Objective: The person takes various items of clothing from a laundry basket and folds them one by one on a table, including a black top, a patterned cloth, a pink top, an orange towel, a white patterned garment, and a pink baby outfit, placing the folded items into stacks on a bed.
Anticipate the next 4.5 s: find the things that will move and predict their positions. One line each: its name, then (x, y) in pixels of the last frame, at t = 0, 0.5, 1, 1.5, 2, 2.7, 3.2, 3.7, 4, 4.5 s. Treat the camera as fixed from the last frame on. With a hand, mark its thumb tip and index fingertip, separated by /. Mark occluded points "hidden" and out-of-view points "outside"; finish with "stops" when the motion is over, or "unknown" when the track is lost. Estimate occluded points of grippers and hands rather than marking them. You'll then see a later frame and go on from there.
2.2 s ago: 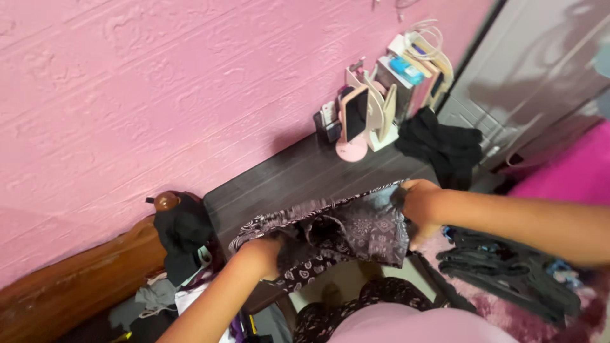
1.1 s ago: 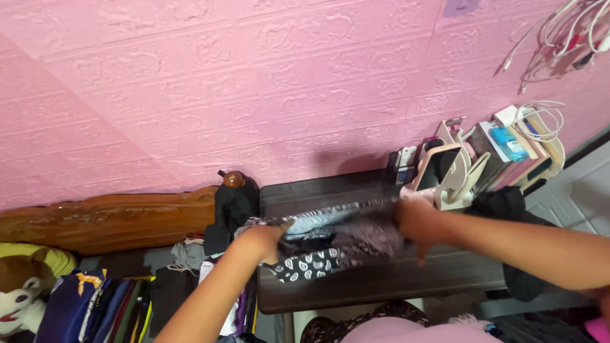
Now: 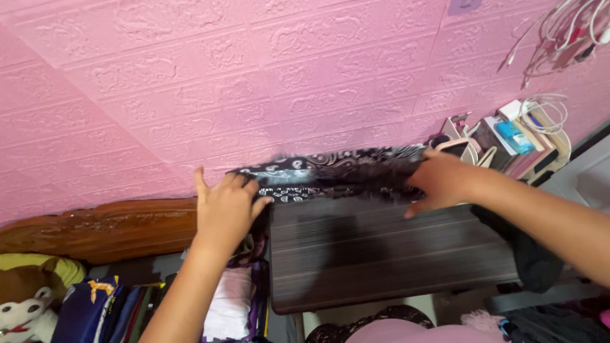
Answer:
black paisley-patterned shorts: (334, 175) (343, 221) (355, 189) (320, 188) (333, 252) (310, 260) outside stops
left hand: (268, 201)/(256, 186) (240, 200)/(229, 200) (342, 180)/(336, 165) (277, 185)/(273, 159) (320, 291)/(319, 279) (276, 268)/(262, 262) outside (343, 277)/(337, 253) outside/(538, 341) outside
right hand: (413, 219)/(422, 192) (442, 141)/(443, 144) (352, 170)/(345, 143) (332, 162)/(328, 142) (364, 260)/(359, 253) (304, 242)/(306, 224) outside (382, 292)/(392, 270) outside outside

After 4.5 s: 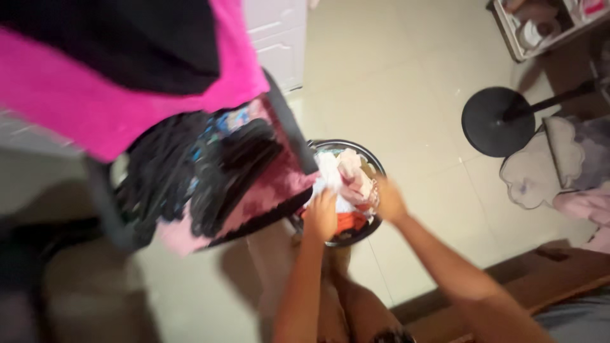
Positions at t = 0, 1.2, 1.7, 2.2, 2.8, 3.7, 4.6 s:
light pink cloth: (355, 183) (366, 179) (352, 194) outside outside outside outside
orange towel: (349, 222) (334, 231) (268, 236) outside outside outside outside
left hand: (333, 205)/(335, 193) (316, 237)/(322, 232) (281, 253)/(284, 256) outside outside outside unknown
right hand: (364, 198)/(366, 175) (363, 188)/(362, 187) (366, 179)/(365, 188) outside outside outside outside

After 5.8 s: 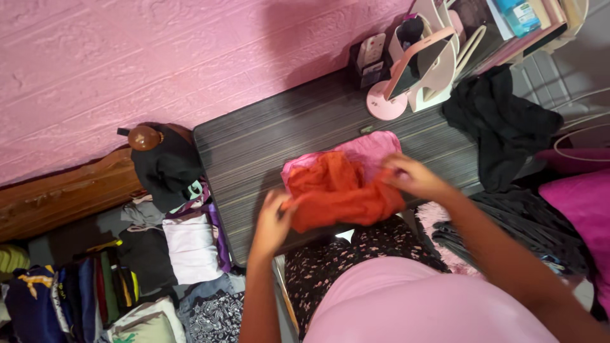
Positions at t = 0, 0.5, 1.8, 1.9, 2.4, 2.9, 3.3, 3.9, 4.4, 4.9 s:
light pink cloth: (367, 152) (367, 152) (367, 152) (367, 152) (392, 135) (325, 179) (203, 144) (211, 124) stops
orange towel: (341, 193) (343, 180) (348, 158) (350, 157) (349, 174) (294, 187) (214, 175) (201, 155) stops
white speckled garment: (444, 332) (444, 332) (444, 332) (444, 332) (444, 332) (444, 332) (444, 332) (444, 332) (444, 332) outside
left hand: (294, 207)/(291, 201) (297, 184)/(295, 184) (292, 181)/(295, 185) (290, 181)/(291, 187) (308, 188)/(286, 187) (313, 182)/(299, 174) (209, 154)/(182, 152) (348, 152)/(339, 118) outside outside
right hand: (386, 182)/(386, 173) (372, 161)/(371, 145) (393, 141)/(387, 137) (401, 137)/(405, 134) (397, 161)/(415, 151) (316, 219)/(308, 191) (356, 214)/(351, 208) (397, 226)/(437, 214) outside outside

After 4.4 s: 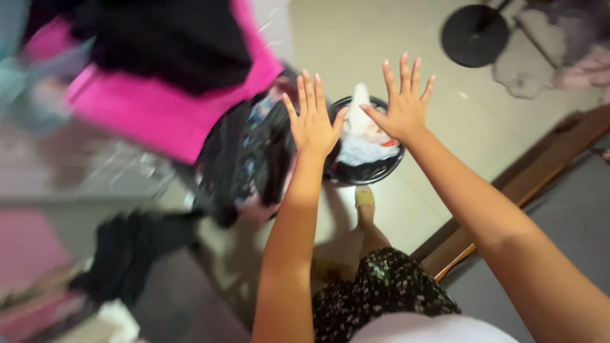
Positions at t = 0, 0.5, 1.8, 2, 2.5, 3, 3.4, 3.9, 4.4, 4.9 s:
white speckled garment: (362, 152) (382, 161) (247, 204) (256, 308) outside outside outside outside outside outside
left hand: (346, 109)/(314, 76) (378, 142)/(360, 122) (211, 286)/(197, 281) outside outside outside outside outside unknown
right hand: (361, 111)/(386, 64) (391, 169)/(394, 151) (296, 163)/(291, 152) (282, 234)/(268, 224) outside outside outside outside outside outside

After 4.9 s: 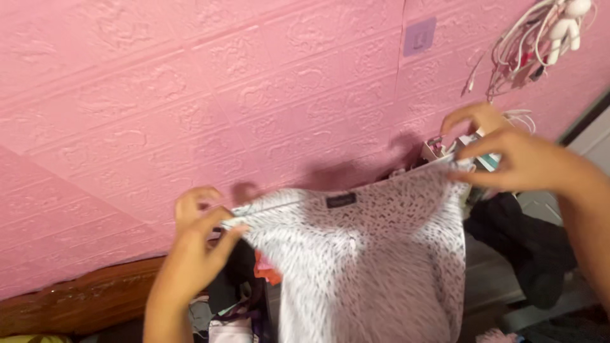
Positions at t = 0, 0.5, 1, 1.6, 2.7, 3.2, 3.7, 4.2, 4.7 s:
white speckled garment: (367, 257) (337, 206) (320, 211) (341, 255) (327, 299) outside outside outside hidden
left hand: (247, 230)/(238, 222) (347, 191)/(329, 169) (291, 174)/(278, 159) (333, 322)/(336, 304) (320, 316)/(314, 307) outside outside outside (338, 241)/(304, 211)
right hand: (453, 184)/(451, 173) (355, 190)/(346, 173) (333, 169)/(323, 152) (399, 291)/(388, 286) (339, 274)/(339, 270) outside outside outside (322, 237)/(353, 193)

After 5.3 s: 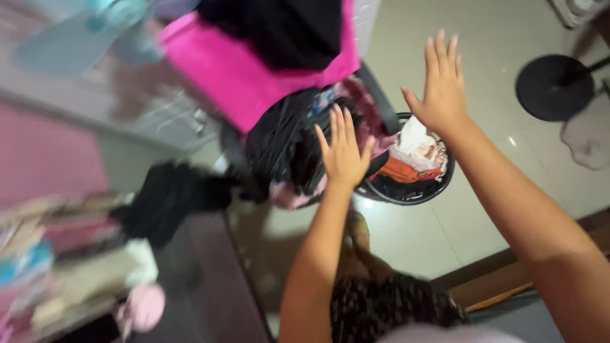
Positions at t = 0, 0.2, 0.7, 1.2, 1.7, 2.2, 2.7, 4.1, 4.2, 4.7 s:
orange underwear with dark waistband: (400, 171) (400, 171) (400, 171) (400, 171) (421, 165) (414, 170) (418, 94) outside outside outside
dark pink garment: hidden hidden hidden hidden hidden hidden (435, 137) outside outside outside
small black garment: (405, 191) (405, 191) (405, 191) (405, 191) (428, 180) (450, 169) (453, 175) hidden hidden hidden
left hand: (371, 137)/(342, 109) (392, 148)/(372, 123) (393, 162)/(384, 142) (388, 162)/(382, 141) (392, 177)/(394, 159) (395, 176)/(398, 164) (416, 110)/(410, 92) outside outside outside
right hand: (405, 92)/(432, 44) (413, 134)/(419, 113) (409, 140)/(408, 144) (418, 170)/(419, 166) (403, 174)/(403, 164) (430, 179)/(433, 159) (440, 137)/(445, 132) outside outside outside

